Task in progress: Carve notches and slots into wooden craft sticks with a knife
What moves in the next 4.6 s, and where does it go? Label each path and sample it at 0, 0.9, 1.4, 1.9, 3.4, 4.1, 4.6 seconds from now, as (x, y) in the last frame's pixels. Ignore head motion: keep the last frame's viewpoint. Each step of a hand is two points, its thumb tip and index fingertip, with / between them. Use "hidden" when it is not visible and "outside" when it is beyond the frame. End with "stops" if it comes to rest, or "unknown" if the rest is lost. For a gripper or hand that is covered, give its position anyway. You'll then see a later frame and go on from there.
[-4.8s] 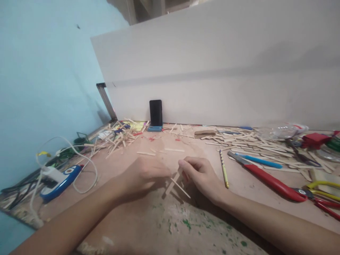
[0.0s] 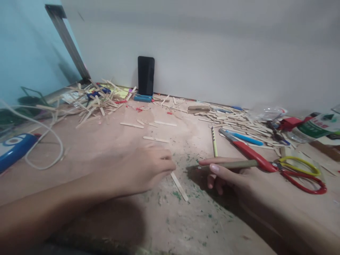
craft knife with olive-green handle: hidden (229, 188) hidden hidden (205, 166) (206, 174) (206, 175)
notched wooden craft stick: (178, 185) (178, 178) (174, 166) (170, 171) (172, 170) stops
left hand: (170, 169)/(169, 177) (186, 199)/(179, 174) (173, 183)/(180, 161) (168, 184)/(179, 164) (169, 183)/(182, 160) stops

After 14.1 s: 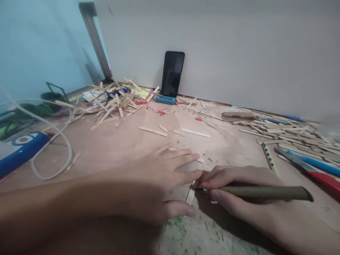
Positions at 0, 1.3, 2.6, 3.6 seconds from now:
craft knife with olive-green handle: (252, 192) (256, 188) (266, 205) (268, 182)
left hand: (195, 214)/(203, 175) (198, 213)/(206, 172) (201, 214)/(207, 171) (185, 193)/(188, 189)
right hand: (203, 188)/(201, 198) (203, 192)/(203, 188) (206, 188)/(208, 201) (219, 171)/(214, 181)

